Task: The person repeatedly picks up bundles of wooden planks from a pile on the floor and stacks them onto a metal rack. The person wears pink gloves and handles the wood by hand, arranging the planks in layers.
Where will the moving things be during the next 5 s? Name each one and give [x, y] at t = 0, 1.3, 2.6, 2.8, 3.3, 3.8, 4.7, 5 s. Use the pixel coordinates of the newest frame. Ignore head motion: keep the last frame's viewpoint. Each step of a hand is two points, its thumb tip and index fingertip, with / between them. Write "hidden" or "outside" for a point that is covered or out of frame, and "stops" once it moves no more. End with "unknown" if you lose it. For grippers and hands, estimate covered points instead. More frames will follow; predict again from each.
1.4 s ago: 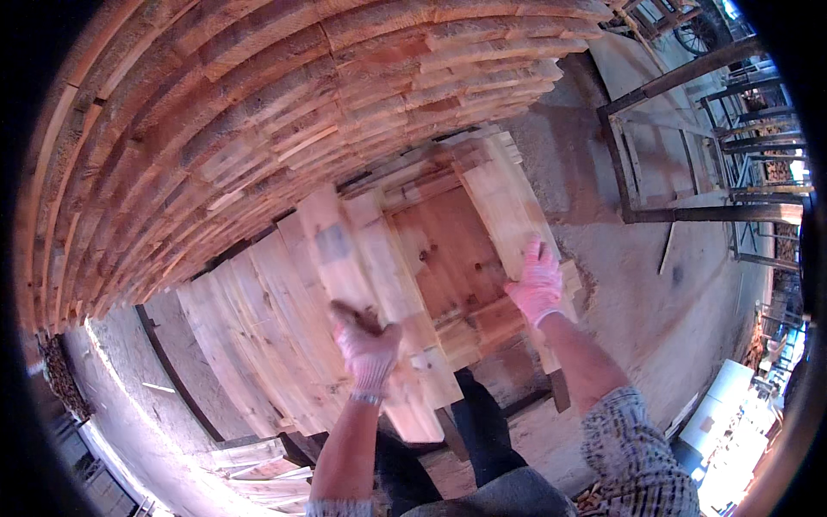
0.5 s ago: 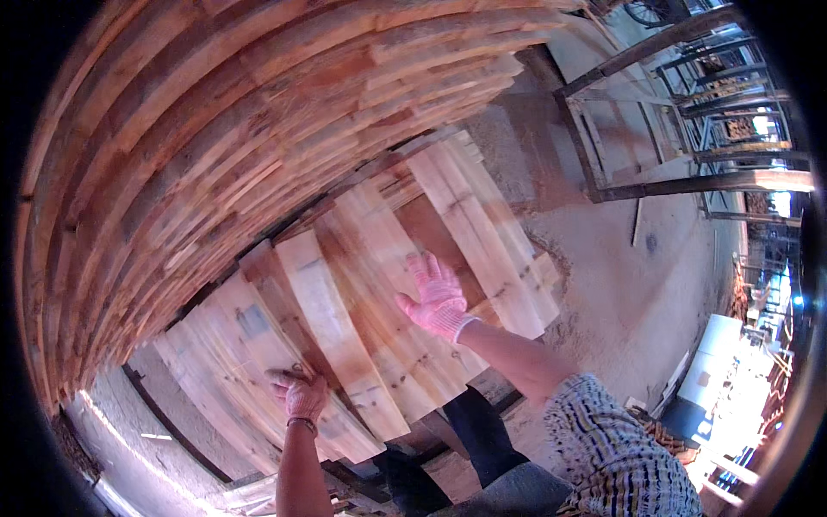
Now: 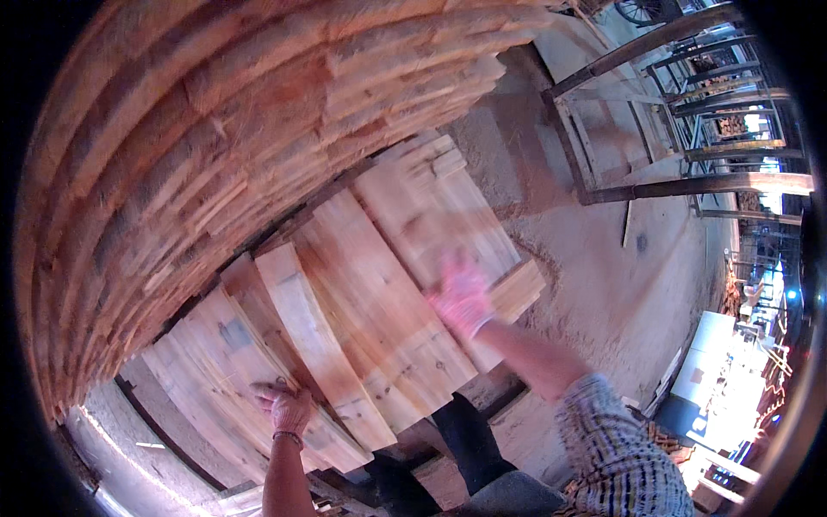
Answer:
wooden plank with gray patch: [271, 384] [268, 383] [297, 490] [307, 506] [346, 495] [336, 462] [226, 334] [222, 328]
pale wooden plank: [433, 252] [486, 244] [489, 404] [478, 402] [469, 365] [529, 355] [414, 315] [418, 275]
left hand: [306, 391]/[253, 385] [295, 380]/[264, 380] [299, 484]/[293, 472] [296, 501]/[297, 494] [327, 494]/[332, 486] [322, 457]/[326, 451] [244, 347]/[207, 316] [241, 346]/[201, 313]
right hand: [441, 282]/[450, 237] [493, 282]/[496, 242] [502, 384]/[487, 383] [497, 362]/[479, 358] [496, 335]/[477, 337] [570, 314]/[568, 306] [461, 351]/[449, 308] [456, 296]/[426, 257]

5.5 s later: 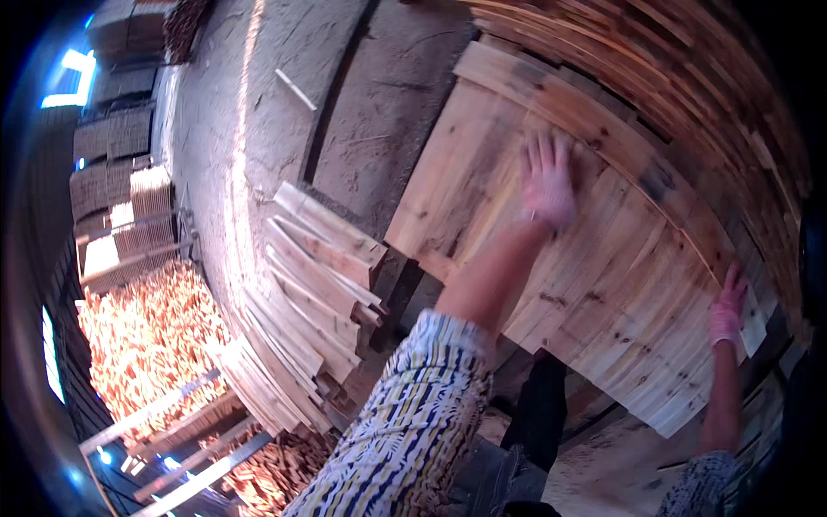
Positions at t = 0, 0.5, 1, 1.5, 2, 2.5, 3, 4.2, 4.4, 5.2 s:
pale wooden plank: [747, 291] [742, 266] stops
light brown wooden plank: [314, 269] [314, 269] [317, 268] [297, 307] [538, 346] [558, 328] [523, 301] [484, 265] [497, 261] [497, 261]
reddish knotted wooden plank: [329, 255] [329, 255] [326, 251] [345, 301] [633, 301] [652, 297] [646, 301] [643, 374] [655, 387] [655, 387]
left hand: [581, 189]/[564, 137] [381, 347]/[361, 341] [344, 277]/[320, 288] [313, 343]/[323, 320] [448, 334]/[458, 295] [518, 316]/[550, 284] [529, 317]/[546, 286] [517, 312]/[515, 272] [446, 338]/[433, 321] [374, 316]/[392, 306]
right hand: [721, 301]/[734, 262] [529, 395]/[540, 376] [365, 281]/[373, 259] [388, 376]/[405, 358] [634, 417]/[647, 398] [626, 330]/[669, 294] [651, 367]/[680, 332] [635, 401]/[660, 370] [513, 399]/[528, 379] [385, 260]/[402, 260]

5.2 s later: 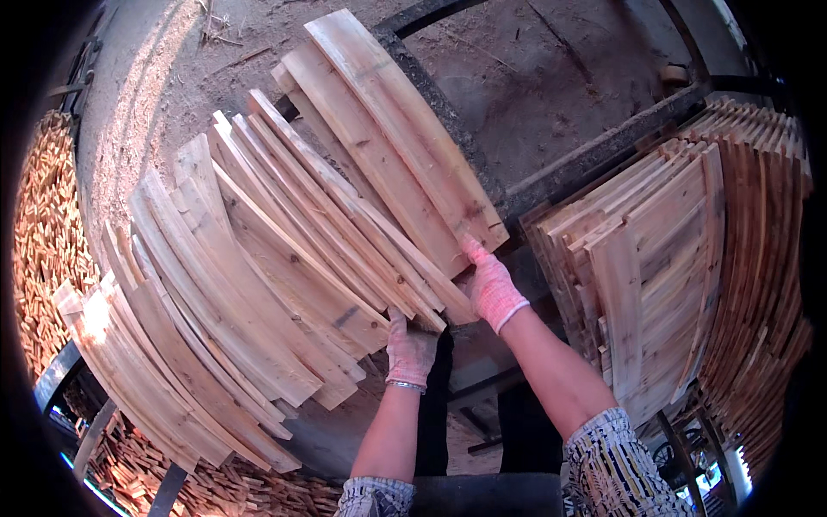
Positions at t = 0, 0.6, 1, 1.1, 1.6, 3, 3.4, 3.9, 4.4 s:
large bundle of wooden planks: [368, 194] [437, 247] [452, 238] [447, 234] [466, 249] [706, 414] [688, 358] [700, 347] [693, 312]
left hand: [391, 307]/[407, 292] [454, 348]/[444, 342] [407, 303]/[420, 294] [405, 303]/[420, 292] [398, 307]/[417, 289] [662, 430]/[652, 403] [633, 332]/[629, 308] [657, 305]/[664, 249] [632, 248]/[649, 185]
right hand: [464, 241]/[462, 240] [523, 331]/[514, 325] [562, 314]/[534, 309] [553, 295]/[530, 288] [520, 271]/[519, 250] [648, 422]/[639, 406] [628, 397]/[636, 397] [636, 386]/[656, 385] [645, 311]/[669, 315]

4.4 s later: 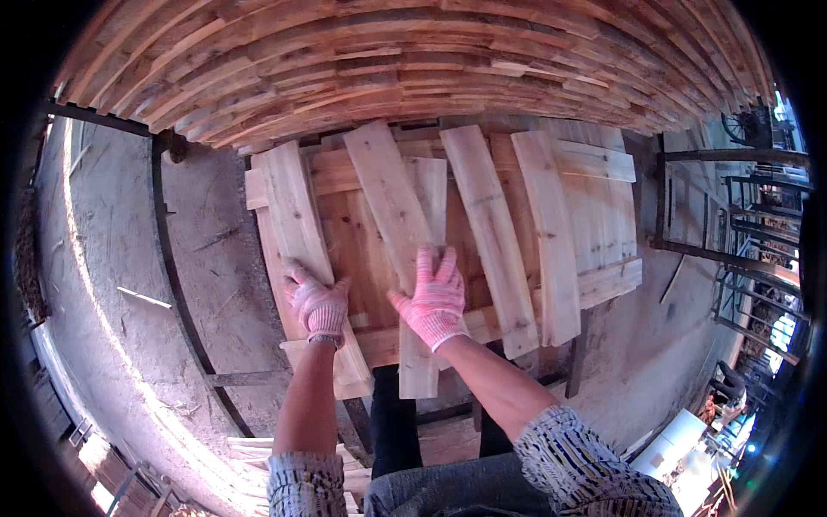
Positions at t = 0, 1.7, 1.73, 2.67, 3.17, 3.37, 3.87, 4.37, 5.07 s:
large bundle of wooden planks: [407, 252] [390, 253] [392, 254] [408, 246] [438, 236] [409, 241] stops
left hand: [344, 285]/[284, 265] [282, 291]/[273, 285] [281, 291]/[273, 287] [368, 283]/[304, 265] [392, 280]/[342, 260] [408, 282]/[362, 265] [447, 384]/[420, 369] [409, 479]/[402, 476] [328, 500]/[326, 499]
right hand: [402, 296]/[437, 246] [428, 271]/[459, 236] [419, 270]/[449, 235] [468, 275]/[496, 238] [481, 263]/[508, 229] [462, 325]/[477, 288] [517, 382]/[504, 360] [464, 435]/[460, 412] [316, 499]/[306, 464]

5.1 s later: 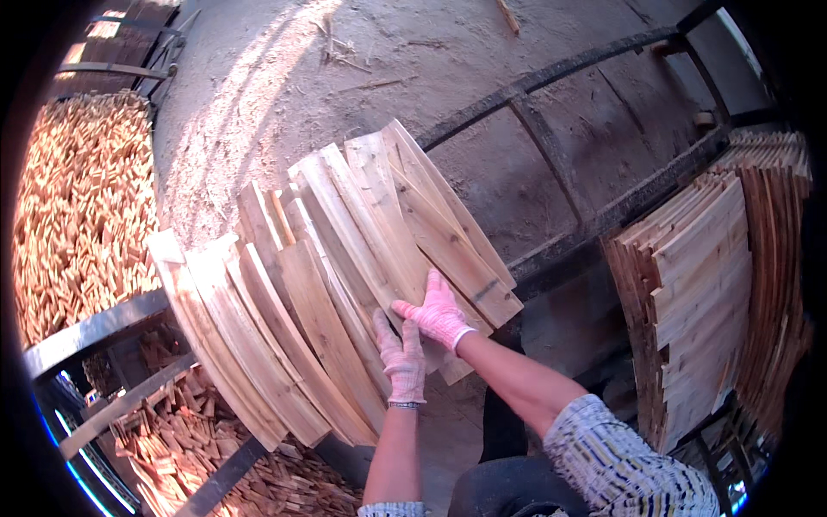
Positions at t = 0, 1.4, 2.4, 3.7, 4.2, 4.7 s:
small bundle of wooden planks: [375, 252] [626, 379] [699, 330] [702, 362] [692, 365] [695, 418]
left hand: [406, 323]/[378, 313] [568, 289]/[526, 214] [660, 310]/[664, 260] [654, 313]/[667, 256] [672, 344]/[678, 305] [656, 357]/[682, 321]
right hand: [397, 305]/[439, 266] [587, 412]/[602, 382] [671, 367]/[686, 361] [690, 389]/[700, 393] [688, 393]/[695, 379] [670, 435]/[670, 434]

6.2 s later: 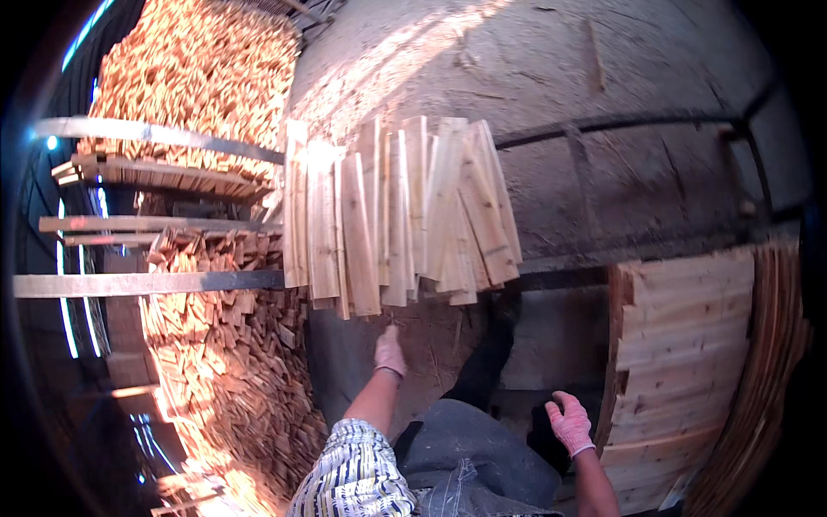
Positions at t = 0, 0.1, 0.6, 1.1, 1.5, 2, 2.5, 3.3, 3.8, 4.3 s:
bundle of knotted wooden planks: [381, 217] [381, 217] [388, 223] [409, 204] [418, 215] [463, 301] [710, 368] [716, 416] [665, 428] [658, 426]
left hand: [398, 332]/[398, 334] [379, 328]/[378, 326] [361, 308]/[377, 305] [406, 294]/[404, 290] [406, 245]/[389, 245] [416, 297]/[431, 300] [648, 481]/[654, 426] [678, 470]/[690, 459] [672, 415]/[673, 400] [669, 399]/[671, 384]
right hand: [550, 405]/[557, 395] [539, 383]/[548, 373] [421, 234]/[449, 227] [423, 205]/[447, 199] [430, 241]/[459, 230] [467, 335]/[482, 329] [625, 509]/[673, 482] [665, 505]/[683, 497] [637, 487]/[640, 497] [636, 485]/[644, 495]

